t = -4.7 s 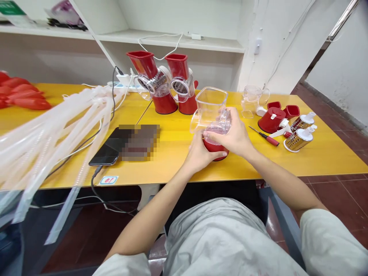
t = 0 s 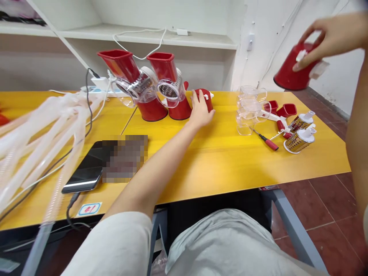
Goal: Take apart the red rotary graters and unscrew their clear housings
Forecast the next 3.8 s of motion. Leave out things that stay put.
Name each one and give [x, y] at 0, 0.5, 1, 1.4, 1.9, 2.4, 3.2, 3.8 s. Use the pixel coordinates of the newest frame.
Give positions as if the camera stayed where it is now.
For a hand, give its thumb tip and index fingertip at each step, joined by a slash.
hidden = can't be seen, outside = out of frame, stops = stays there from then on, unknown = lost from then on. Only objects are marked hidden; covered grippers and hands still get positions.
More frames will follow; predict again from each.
red grater base: hidden [225, 86] [224, 100] stops
red food pusher: [163, 67] [163, 67] [149, 81] [149, 123] [183, 111] [180, 105] [181, 109] [181, 109]
clear grater housing: [171, 89] [171, 89] [159, 102] [166, 147] [189, 136] [188, 128] [191, 133] [191, 133]
red grater base: [179, 109] [179, 109] [173, 127] [183, 168] [199, 152] stops
metal grating drum: [168, 91] [168, 91] [158, 104] [163, 148] [187, 137] [186, 129] [182, 136] [182, 136]
white crank with red grip: [182, 83] [182, 83] [178, 94] [209, 158] [220, 155] [238, 157] [212, 208] [204, 207]
white crank cover strip: hidden hidden hidden [206, 154] [219, 151] [235, 151] [214, 208] [226, 198]
left hand: [213, 114]/[203, 91] [188, 98]/[149, 70] [174, 113]/[148, 89] [159, 171]/[157, 130] [181, 148]/[187, 118] [188, 138]/[161, 108] [199, 179]/[213, 181] [196, 167]/[209, 179]

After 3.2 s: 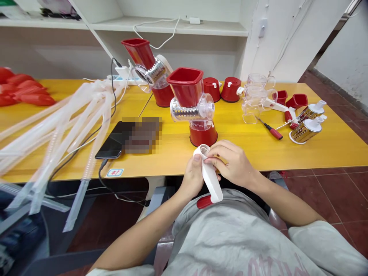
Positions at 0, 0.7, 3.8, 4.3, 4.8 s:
metal grating drum: [187, 112] [187, 112] [161, 130] outside [326, 130]
white crank with red grip: [210, 179] [204, 178] [282, 108] stops
white crank cover strip: [212, 179] [221, 167] hidden hidden hidden
left hand: [200, 151]/[213, 160] [199, 142]/[210, 157] [135, 123]/[163, 119] [202, 155]/[201, 153] [193, 129]/[170, 102]
right hand: [204, 157]/[208, 164] [228, 148]/[232, 154] [206, 164]/[215, 92] [350, 140]/[349, 110] [336, 132]/outside

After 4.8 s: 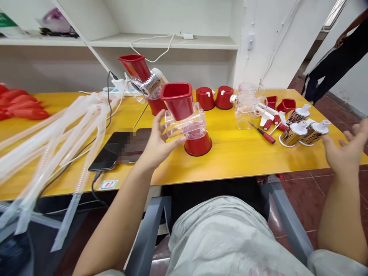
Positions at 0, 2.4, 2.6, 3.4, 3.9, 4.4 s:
clear grater housing: [186, 124] [197, 107] [197, 107] [210, 68] [209, 94] [261, 134]
red grater base: [198, 143] [206, 139] [207, 139] [204, 138] [185, 130] [211, 120]
left hand: [188, 138]/[166, 113] [210, 138]/[199, 122] [215, 138]/[200, 124] [211, 140]/[203, 124] [194, 128]/[178, 118] [218, 120]/[206, 107]
right hand: [322, 136]/[358, 113] [291, 57]/[292, 53] [250, 73]/[253, 56] [204, 85]/[227, 35] [203, 104]/[211, 67] [253, 150]/[272, 114]

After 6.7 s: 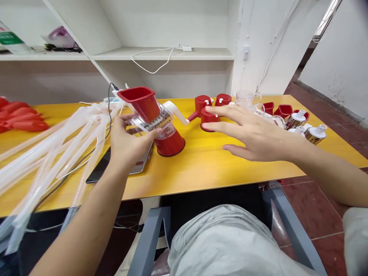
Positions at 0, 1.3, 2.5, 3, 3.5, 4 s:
red food pusher: [141, 103] [351, 113] [319, 131] stops
clear grater housing: [152, 123] [160, 133] [163, 134] [167, 125] stops
red grater base: [169, 143] [186, 159] [187, 161] [187, 161] [189, 158] [185, 151]
metal grating drum: [154, 120] [164, 139] [167, 140] [172, 134] stops
white crank with red grip: [180, 115] [205, 137] [204, 139] [202, 162] [207, 171] [201, 181]
white crank cover strip: [180, 114] [204, 135] [203, 137] [201, 159] [206, 167] [201, 178]
left hand: [161, 130]/[137, 117] [175, 157]/[155, 126] [184, 160]/[175, 145] [177, 155]/[179, 144] [193, 160]/[184, 146] [199, 176]/[192, 159]
right hand: [227, 140]/[204, 129] [351, 99]/[346, 101] [304, 142]/[297, 124] [198, 137]/[198, 151] [211, 155]/[207, 155] [198, 185]/[199, 169]

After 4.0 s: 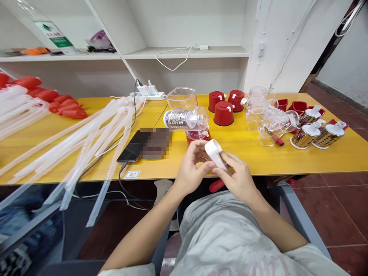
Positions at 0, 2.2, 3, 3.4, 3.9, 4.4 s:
metal grating drum: [181, 119] [181, 119] [181, 119] [190, 124] [199, 124] [219, 129]
white crank with red grip: [217, 159] [209, 175] [209, 175] [204, 178] stops
white crank cover strip: [217, 156] [284, 113] hidden hidden hidden hidden
left hand: [213, 159]/[206, 147] [210, 145]/[214, 152] [210, 148]/[214, 154] stops
right hand: [211, 169]/[212, 156] [306, 103]/[312, 89] [254, 114]/[240, 112] [202, 124]/[204, 118] [199, 125]/[201, 120] [221, 138]/[226, 131]

